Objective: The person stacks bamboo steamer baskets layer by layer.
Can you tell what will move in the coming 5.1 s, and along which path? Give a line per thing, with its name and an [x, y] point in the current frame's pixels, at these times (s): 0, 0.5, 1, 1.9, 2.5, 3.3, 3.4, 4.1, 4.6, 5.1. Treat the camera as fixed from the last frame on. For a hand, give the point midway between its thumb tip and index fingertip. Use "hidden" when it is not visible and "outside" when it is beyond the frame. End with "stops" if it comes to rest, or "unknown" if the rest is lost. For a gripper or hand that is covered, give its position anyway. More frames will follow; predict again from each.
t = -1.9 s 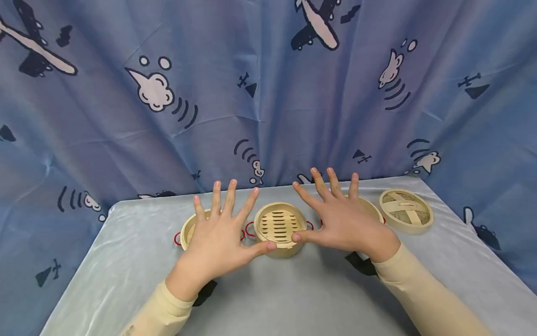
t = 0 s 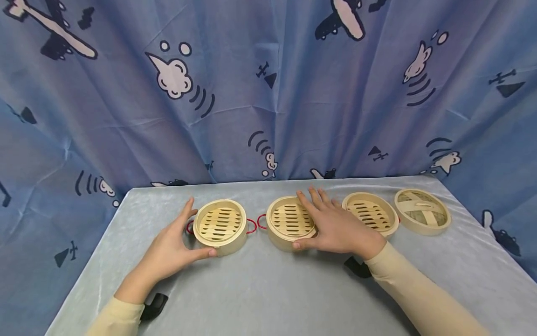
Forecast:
bamboo steamer basket with red handles: [291, 222] [292, 222] [291, 222] [282, 209] [244, 211] [216, 214] stops
right hand: [304, 216] [303, 217] [303, 217] [294, 205] [257, 206] [229, 209] [228, 209] [227, 209] [226, 206] [241, 201]

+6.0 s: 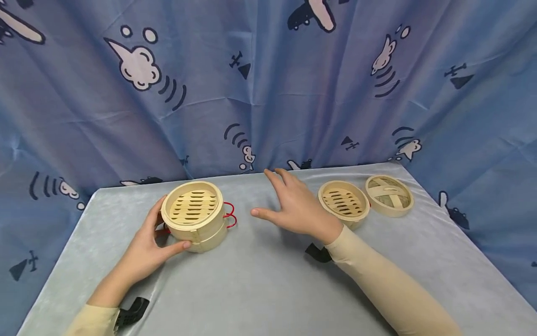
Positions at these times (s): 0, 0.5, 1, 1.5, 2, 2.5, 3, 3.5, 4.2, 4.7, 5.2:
bamboo steamer basket with red handles: [343, 204] [343, 204] [343, 204] [343, 204] [343, 204] [343, 204] [343, 204] [340, 204] [321, 199] [307, 198] [285, 189]
right hand: [267, 189] [286, 190] [306, 181] [320, 183] [336, 194] [350, 201] [352, 202] [348, 201] [329, 197] [315, 195] [295, 184]

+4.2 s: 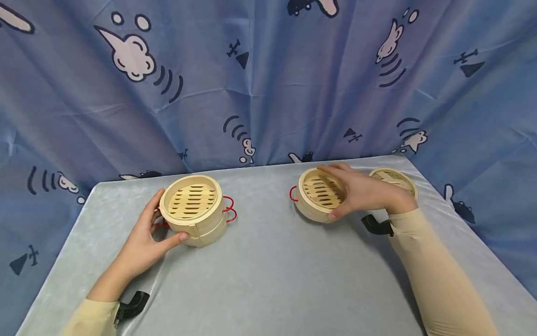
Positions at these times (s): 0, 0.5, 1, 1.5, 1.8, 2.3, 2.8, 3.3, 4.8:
bamboo steamer basket with red handles: [322, 194] [308, 193] [286, 183] [256, 182] [238, 185] [216, 185] [195, 187] [186, 190] [188, 190]
right hand: [331, 191] [317, 189] [296, 178] [265, 178] [247, 180] [224, 179] [204, 181] [194, 183] [198, 171]

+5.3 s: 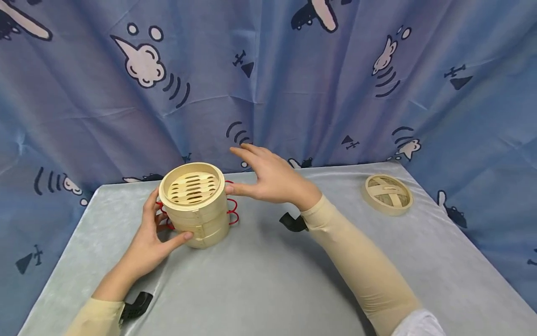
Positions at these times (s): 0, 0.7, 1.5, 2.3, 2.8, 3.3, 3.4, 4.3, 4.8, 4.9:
right hand: [238, 168] [265, 169] [308, 170] [345, 176] [368, 185] [380, 190] [381, 191] [384, 192] [388, 191] [389, 192]

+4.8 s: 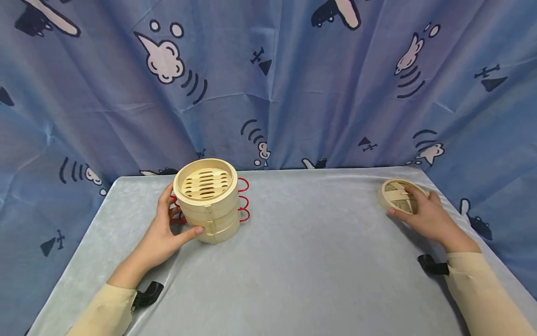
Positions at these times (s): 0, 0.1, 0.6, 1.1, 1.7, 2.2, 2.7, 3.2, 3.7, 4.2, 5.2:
woven bamboo steamer lid: [404, 199] [405, 199] [404, 200] [401, 201] [387, 192] [375, 184] [359, 176] [337, 172] [314, 168] [277, 160] [213, 170]
right hand: [406, 196] [407, 197] [406, 197] [405, 196] [390, 192] [377, 186] [363, 178] [343, 176] [319, 174] [283, 168] [222, 176]

